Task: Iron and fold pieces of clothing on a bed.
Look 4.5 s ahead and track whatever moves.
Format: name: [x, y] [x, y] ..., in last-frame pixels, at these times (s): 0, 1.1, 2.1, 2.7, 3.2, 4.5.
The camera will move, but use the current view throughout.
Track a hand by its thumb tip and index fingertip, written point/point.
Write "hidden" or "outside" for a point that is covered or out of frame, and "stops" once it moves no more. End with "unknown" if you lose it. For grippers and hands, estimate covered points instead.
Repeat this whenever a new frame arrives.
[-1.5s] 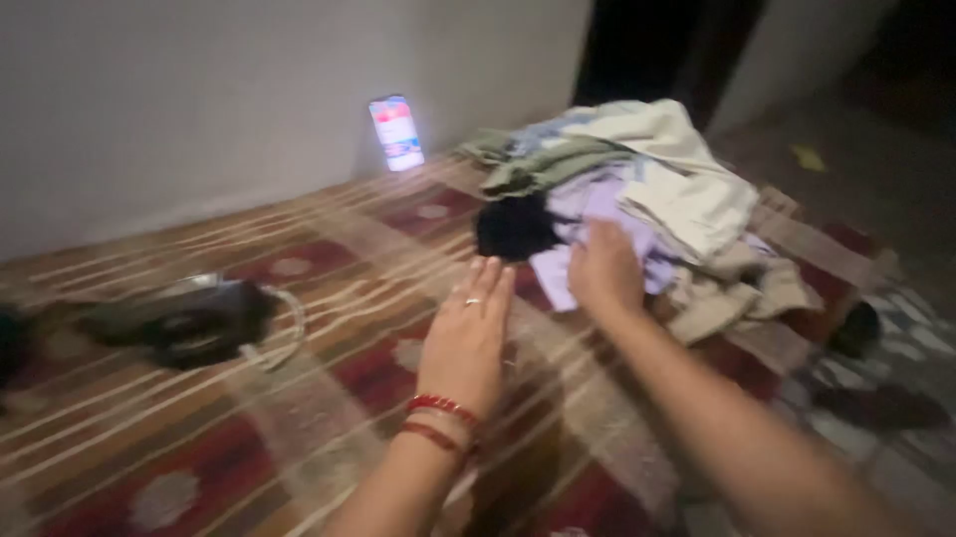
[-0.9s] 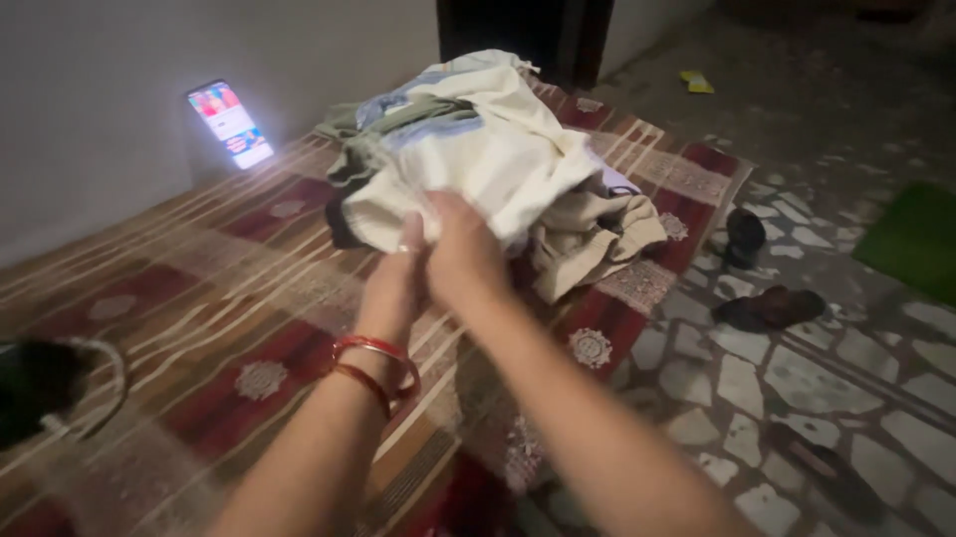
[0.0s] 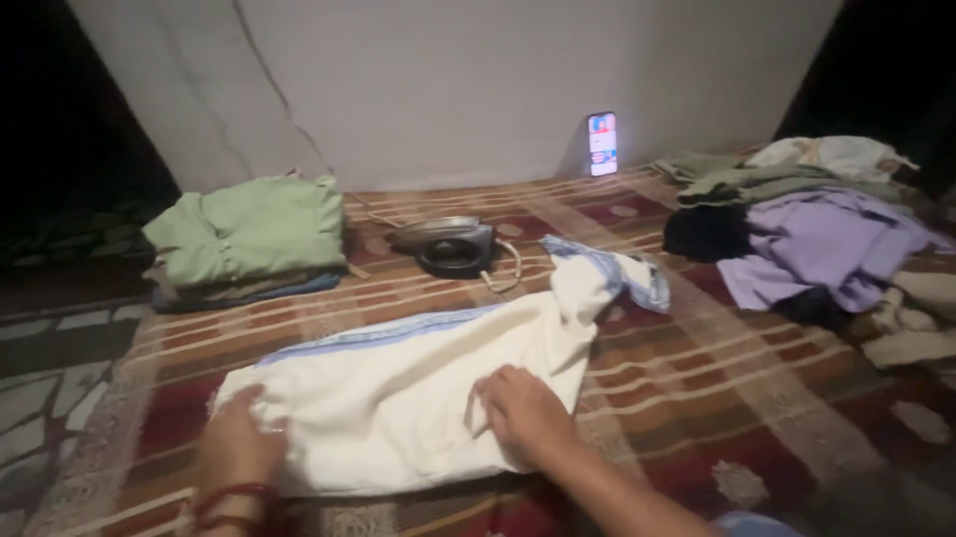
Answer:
white trousers with blue trim: [441, 380] [389, 422] [306, 394] [398, 412] [435, 385] [530, 364]
left hand: [278, 421]/[252, 389] [301, 408]/[263, 373] [302, 422]/[265, 378] [396, 435]/[354, 376] [492, 349]/[481, 314] [618, 336]/[602, 284]
right hand: [488, 404]/[479, 392] [374, 384]/[372, 360] [369, 368]/[378, 334] [619, 367]/[657, 364] [626, 312]/[613, 288] [702, 317]/[719, 278]

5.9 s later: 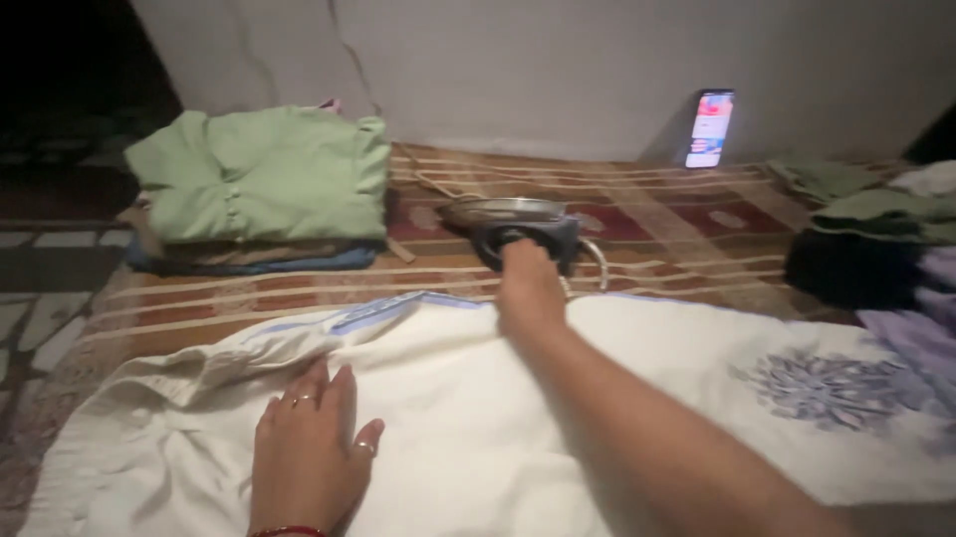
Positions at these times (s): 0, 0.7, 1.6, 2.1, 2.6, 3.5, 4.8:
black and silver corded iron: [518, 233] [465, 234] [313, 341] [397, 404] [343, 286] [304, 322] [442, 316]
left hand: [374, 425]/[342, 362] [220, 418]/[166, 382] [199, 426]/[137, 393] [252, 438]/[209, 386] [291, 428]/[208, 383] [206, 435]/[180, 380] [354, 427]/[306, 377]
right hand: [519, 270]/[511, 263] [466, 232]/[478, 204] [219, 355]/[285, 305] [334, 460]/[399, 406] [283, 289]/[339, 246] [230, 342]/[288, 292] [405, 313]/[447, 275]

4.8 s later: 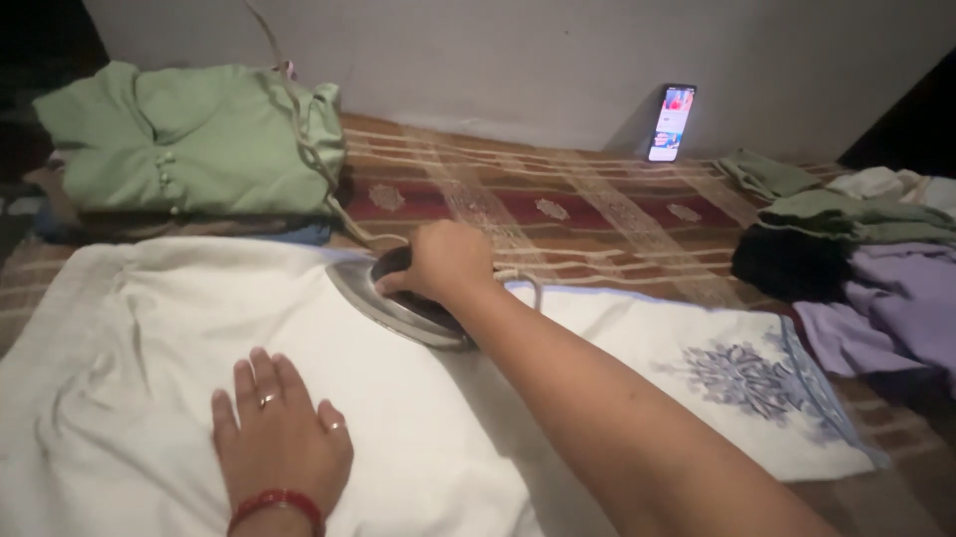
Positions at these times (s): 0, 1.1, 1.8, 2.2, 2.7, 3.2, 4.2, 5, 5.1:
black and silver corded iron: [411, 300] [344, 355] [372, 373] [471, 401] [473, 285] [507, 390] [606, 338] [659, 352] [656, 336]
left hand: [324, 408]/[273, 357] [259, 409]/[206, 363] [249, 401]/[233, 358] [355, 366]/[338, 328] [368, 365]/[344, 320] [368, 362]/[347, 321] [472, 378]/[445, 329] [527, 386]/[475, 332] [548, 377]/[496, 331]
right hand: [378, 294]/[421, 258] [321, 372]/[364, 323] [344, 383]/[393, 333] [441, 415]/[489, 372] [453, 285]/[493, 252] [485, 389]/[526, 337] [589, 330]/[620, 294] [644, 355]/[674, 327] [639, 333]/[671, 305]

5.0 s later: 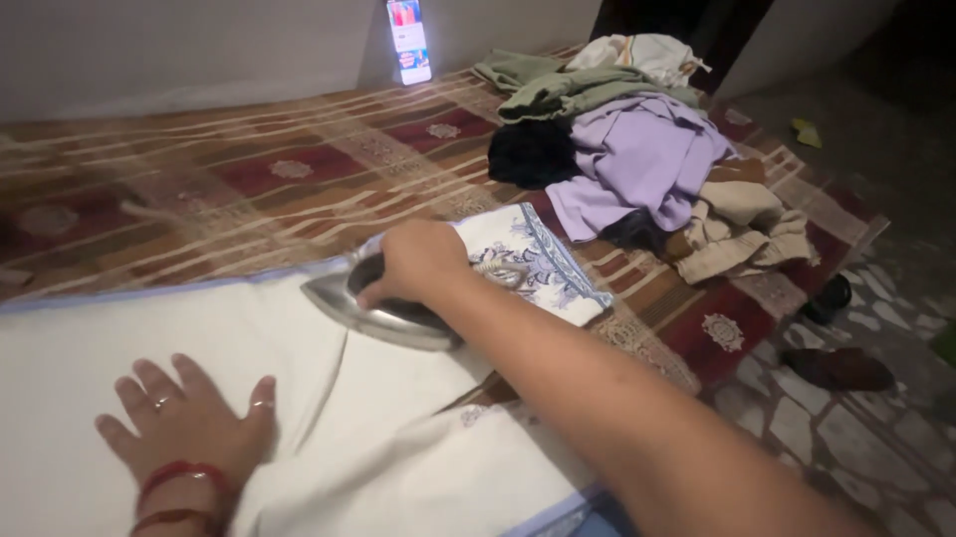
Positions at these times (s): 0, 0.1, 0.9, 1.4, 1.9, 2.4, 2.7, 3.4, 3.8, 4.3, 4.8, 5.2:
black and silver corded iron: [385, 301] [387, 284] [481, 340] [464, 260] [464, 298] [365, 344] [355, 271] [430, 349] [500, 259] [508, 252] [579, 318] [565, 239]
left hand: [265, 388]/[176, 354] [293, 367]/[210, 342] [349, 378]/[294, 347] [511, 381]/[505, 359] [522, 390]/[534, 383] [220, 386]/[191, 347] [231, 373]/[191, 334] [320, 367]/[257, 332] [430, 328]/[372, 291] [449, 311]/[412, 272] [459, 338]/[407, 296] [464, 350]/[404, 303]
right hand: [365, 311]/[399, 270] [363, 289]/[396, 247] [476, 351]/[493, 303] [454, 267]/[476, 229] [455, 309]/[467, 265] [356, 364]/[381, 309] [329, 276]/[360, 236] [416, 360]/[444, 310] [483, 258]/[506, 221] [504, 258]/[525, 223] [590, 334]/[598, 292] [549, 240]/[565, 203]

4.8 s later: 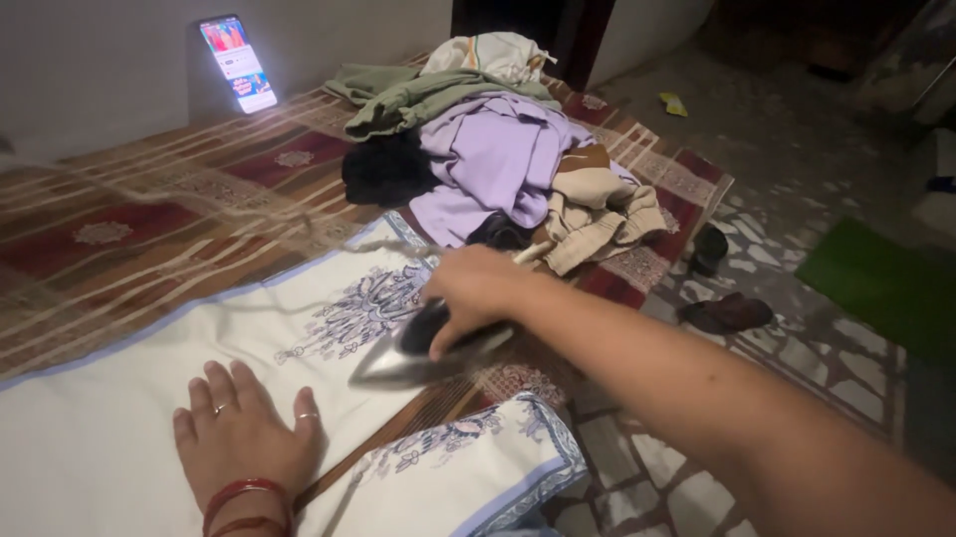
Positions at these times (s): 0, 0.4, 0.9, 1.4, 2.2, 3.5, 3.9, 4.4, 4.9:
black and silver corded iron: [430, 343] [414, 257] [370, 310] [187, 432] [16, 456] outside outside outside outside
left hand: [303, 396]/[230, 364] [314, 407]/[230, 371] [255, 415]/[182, 382] outside outside outside unknown
right hand: [442, 360]/[448, 310] [395, 262]/[409, 217] [364, 320]/[374, 275] [174, 460]/[196, 384] outside/[31, 396] outside outside outside unknown

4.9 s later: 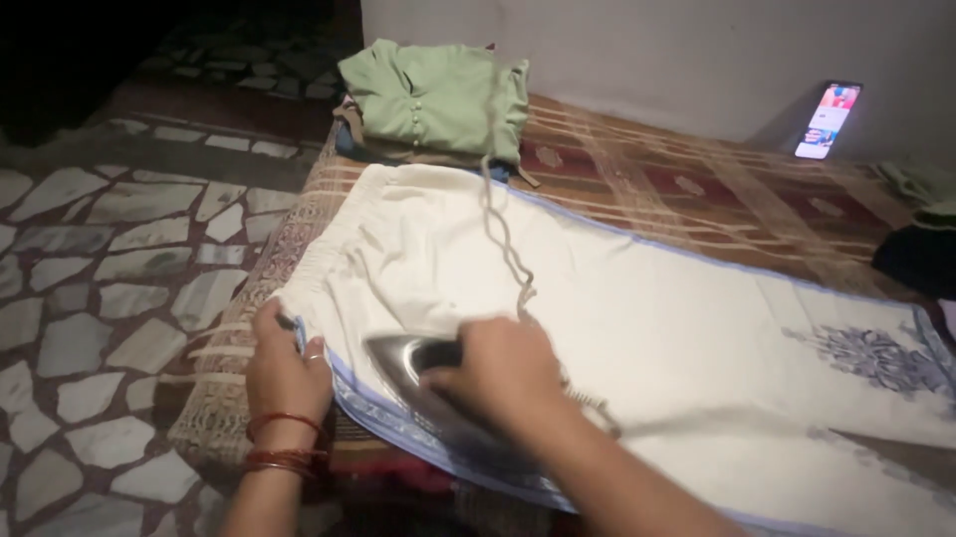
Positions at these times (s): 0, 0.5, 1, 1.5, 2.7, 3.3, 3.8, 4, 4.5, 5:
white trousers with blue trim: [605, 365] [605, 365] [605, 365] [605, 365] [605, 365] [605, 365] [605, 365] [605, 365] [583, 381] [597, 338]
black and silver corded iron: [456, 391] [377, 303] [465, 402] [532, 318] [634, 285] [694, 192] [681, 219] stops
left hand: [316, 343]/[274, 303] [284, 354]/[275, 330] [287, 347]/[277, 317] [432, 317]/[409, 275] [560, 342]/[547, 299] [526, 361]/[511, 315] [538, 354]/[525, 305] [518, 334]/[526, 303] [415, 398]/[435, 343] [327, 312]/[342, 297]
right hand: [422, 388]/[472, 363] [338, 297]/[380, 273] [452, 408]/[493, 373] [511, 308]/[549, 289] [625, 280]/[658, 256] [673, 219]/[688, 205] [647, 245]/[645, 241] [549, 309]/[551, 296] [414, 472]/[431, 398] [508, 313]/[510, 309]

